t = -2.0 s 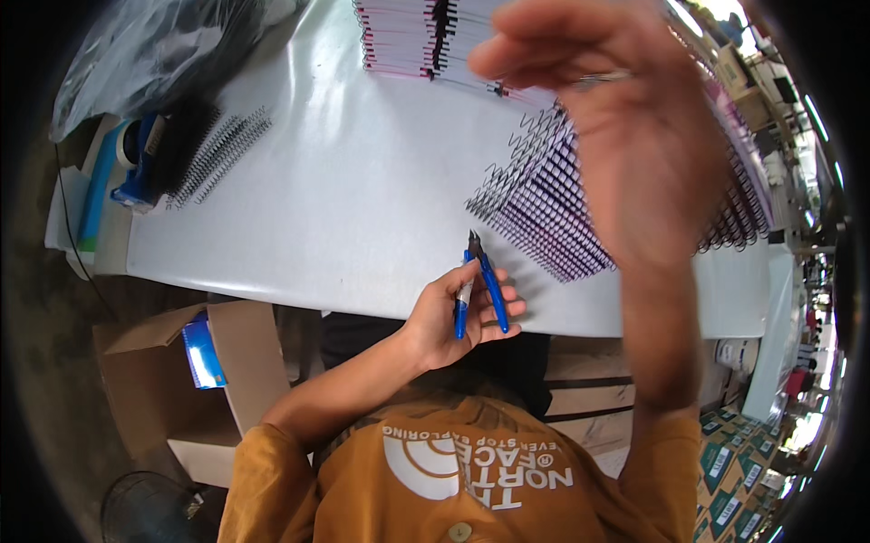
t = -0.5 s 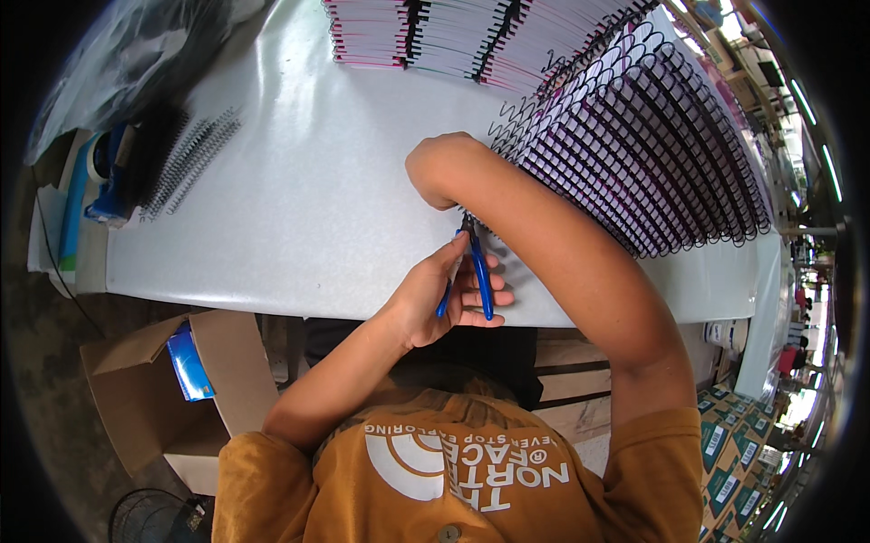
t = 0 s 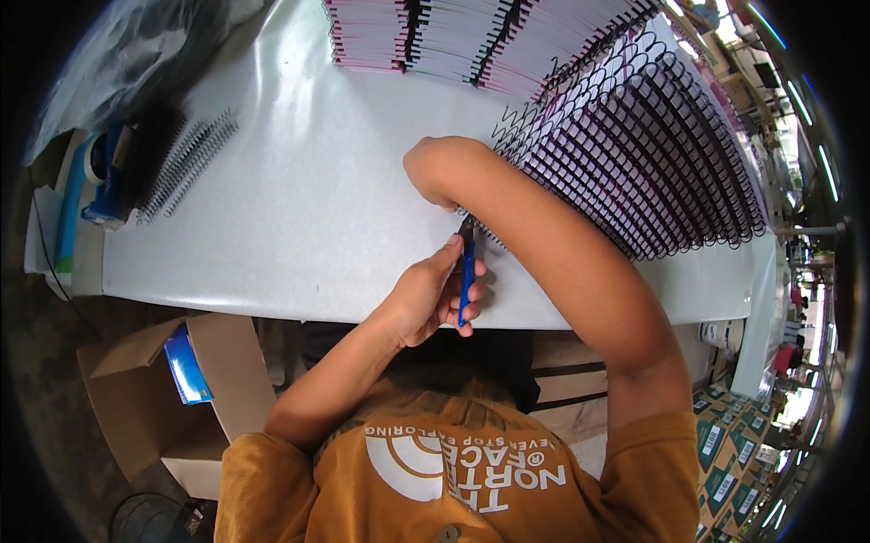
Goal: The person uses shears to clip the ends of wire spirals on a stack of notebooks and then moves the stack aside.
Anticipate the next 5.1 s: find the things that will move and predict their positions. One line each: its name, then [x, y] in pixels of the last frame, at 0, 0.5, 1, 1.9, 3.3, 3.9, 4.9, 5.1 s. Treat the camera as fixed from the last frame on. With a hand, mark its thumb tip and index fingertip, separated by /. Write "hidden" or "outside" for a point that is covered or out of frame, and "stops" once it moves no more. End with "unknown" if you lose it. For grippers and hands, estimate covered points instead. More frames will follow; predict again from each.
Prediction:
blue-handled wire shears: [465, 263] [465, 266] [464, 264] [467, 254] [480, 249] [489, 249] [504, 251] [503, 238]
bunch of black wire clippings: hidden hidden hidden hidden [475, 180] [486, 165] [510, 149] [504, 147]
left hand: [453, 238]/[485, 271] [452, 244]/[493, 273] [456, 239]/[491, 275] [459, 234]/[492, 272] [469, 217]/[509, 256] [470, 219]/[516, 258] [483, 216]/[530, 261] [486, 205]/[534, 246]
right hand: [457, 202]/[451, 190] [465, 198]/[458, 188] [464, 193]/[457, 184] [466, 185]/[461, 185] [493, 174]/[466, 181] [493, 174]/[475, 164] [505, 153]/[489, 140] [514, 149]/[499, 148]

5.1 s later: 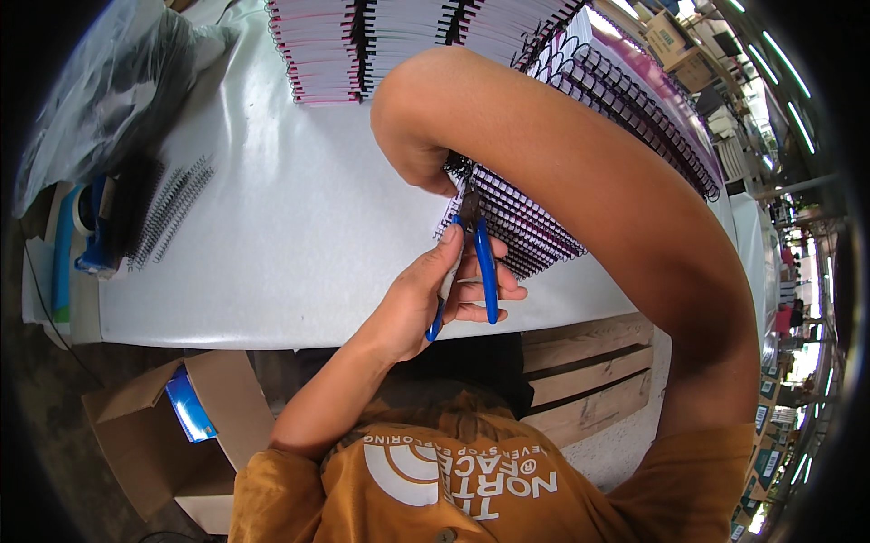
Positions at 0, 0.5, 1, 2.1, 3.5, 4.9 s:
blue-handled wire shears: [468, 250] [467, 235] [475, 235] [485, 235] [522, 228] [575, 209]
bunch of black wire clippings: [457, 164] [461, 161] hidden [485, 120] [499, 106] [456, 61]
left hand: [446, 222]/[500, 253] [431, 212]/[498, 249] [422, 215]/[503, 252] [438, 212]/[504, 251] [463, 184]/[535, 229] [467, 162]/[564, 220]
right hand: [465, 165]/[453, 166] [465, 157]/[445, 156] [471, 140]/[453, 133] [474, 140]/[452, 121] [498, 108]/[470, 93] [485, 87]/[465, 62]

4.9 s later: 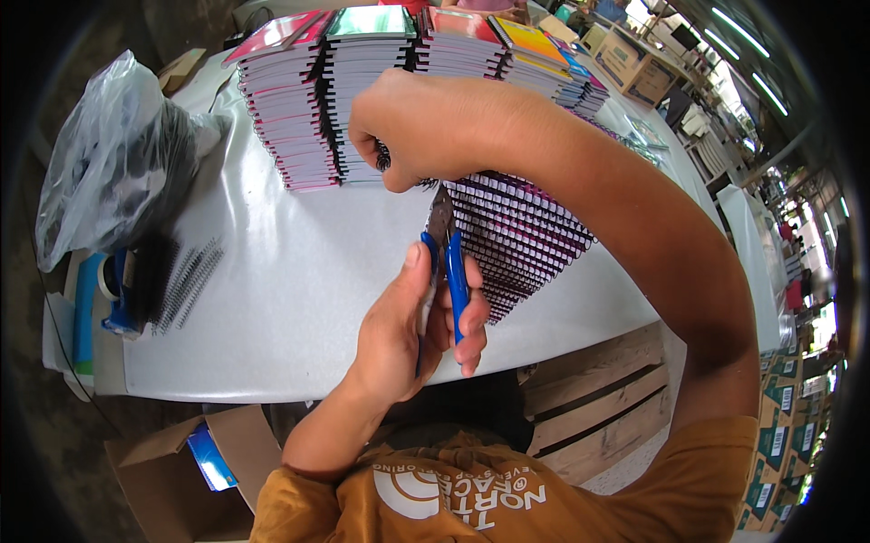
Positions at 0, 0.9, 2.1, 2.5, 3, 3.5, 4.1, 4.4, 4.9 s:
blue-handled wire shears: [440, 265] [463, 256] [285, 305] [307, 301] [307, 301] [308, 283] [473, 246] [470, 262] [465, 264]
stack of purple spiral notebooks: [514, 228] [514, 228] [514, 228] [514, 228] [514, 228] [514, 228] [510, 200] stops
bunch of black wire clippings: [386, 159] [372, 163] [313, 320] [185, 282] hidden hidden hidden hidden hidden
left hand: [394, 241]/[478, 269] [407, 228]/[499, 257] [286, 301]/[307, 280] [141, 295]/[153, 265] [54, 178]/[41, 173] [314, 305]/[301, 280] [408, 228]/[489, 250] [410, 244]/[474, 254] [377, 242]/[470, 269]
right hand: [409, 175]/[394, 157] [363, 160]/[369, 142] [296, 328]/[300, 312] outside outside [466, 456]/[439, 446] [504, 176]/[508, 157] [503, 195]/[509, 163] [503, 191]/[507, 160]

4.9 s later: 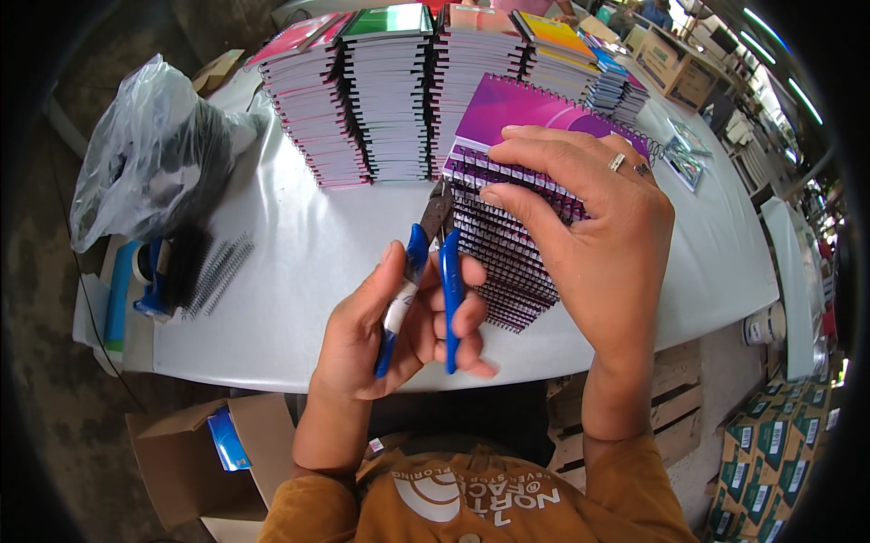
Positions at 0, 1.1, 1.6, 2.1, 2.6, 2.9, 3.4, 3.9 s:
blue-handled wire shears: [430, 265] [434, 251] [432, 252] [434, 257] [437, 283] [431, 290] stops
left hand: [379, 240]/[477, 272] [441, 265]/[449, 268] [445, 265]/[445, 259] [437, 266]/[453, 257] [418, 269]/[465, 277] [399, 267]/[479, 286] [405, 269]/[471, 291] [416, 279]/[458, 294]
right hand: [514, 188]/[514, 154] [523, 210]/[520, 154] [527, 214]/[523, 141] [528, 219]/[519, 126] [527, 222]/[515, 134] stops

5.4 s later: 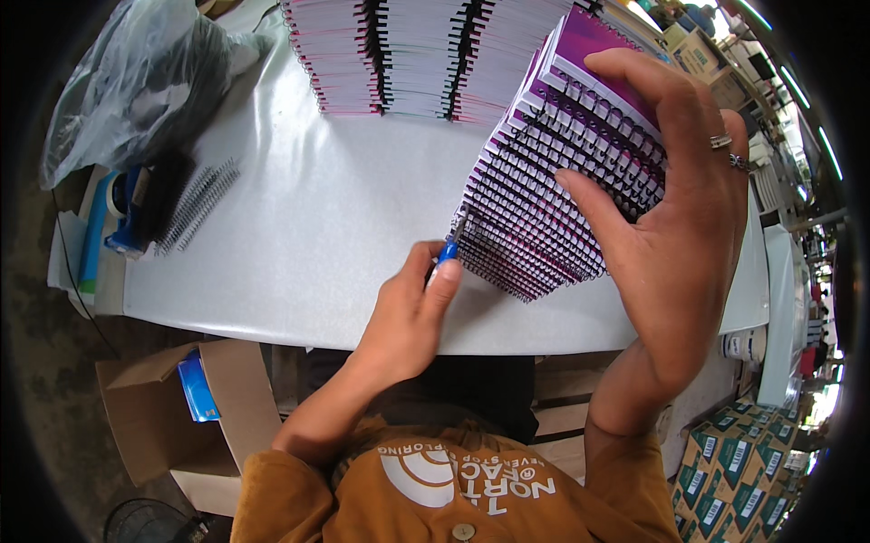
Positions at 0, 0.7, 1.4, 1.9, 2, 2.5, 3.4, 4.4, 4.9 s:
blue-handled wire shears: [449, 251] [446, 252] [443, 273] [436, 276] [433, 276] [440, 262] [438, 280] [434, 291] [425, 293]
stack of purple spiral notebooks: [564, 163] [565, 170] [566, 169] [560, 170] [560, 168] [556, 169] [555, 174] [559, 186] [555, 194]
left hand: [447, 258]/[450, 253] [457, 266]/[433, 254] [429, 261]/[466, 275] [409, 254]/[466, 275] [405, 253]/[466, 276] [434, 261]/[449, 265] [432, 270]/[447, 285] [419, 272]/[449, 298] [413, 268]/[450, 300]
right hand: [588, 173]/[588, 71] [572, 170]/[584, 70] [593, 169]/[591, 75] [588, 167]/[580, 64] [590, 168]/[584, 68] [591, 172]/[581, 71] [590, 169]/[581, 68] [599, 188]/[597, 86] [601, 197]/[605, 95]

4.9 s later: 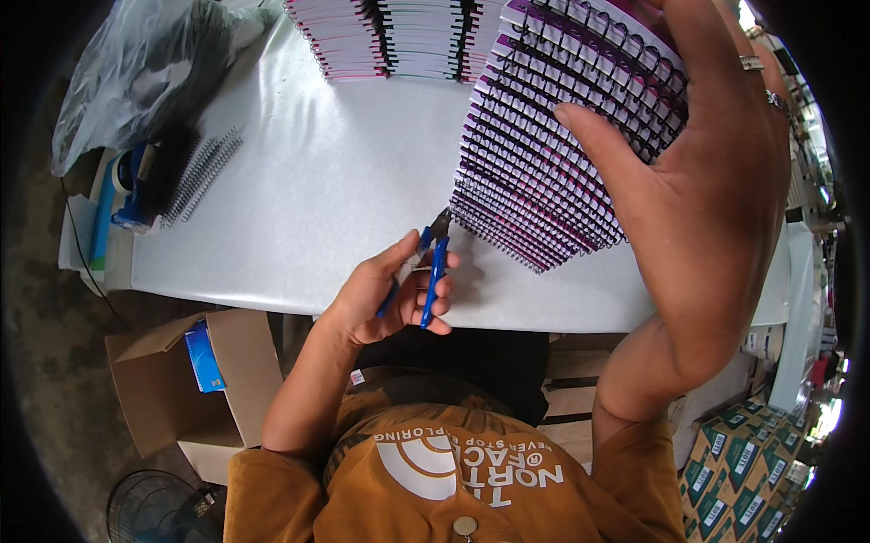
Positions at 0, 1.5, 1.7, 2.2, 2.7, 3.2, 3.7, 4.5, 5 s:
blue-handled wire shears: [428, 258] [437, 229] [425, 261] [417, 256] [423, 257] [426, 258] [422, 257] [314, 199] [314, 199]
stack of purple spiral notebooks: [557, 133] [570, 156] [565, 158] [569, 161] [569, 161] [572, 166] [572, 165] [575, 118] [542, 119]
left hand: [416, 231]/[456, 267] [426, 239]/[423, 248] [427, 240]/[429, 264] [407, 219]/[442, 263] [410, 222]/[448, 262] [417, 219]/[436, 261] [409, 221]/[450, 265] [392, 219]/[353, 179] [434, 122]/[470, 129]
right hand: [615, 142]/[606, 16] [615, 157]/[612, 33] [613, 159]/[610, 35] [615, 156]/[611, 33] [620, 160]/[611, 29] [626, 162]/[617, 25] [634, 156]/[620, 19] [740, 69]/[691, 40] [564, 185]/[534, 170]

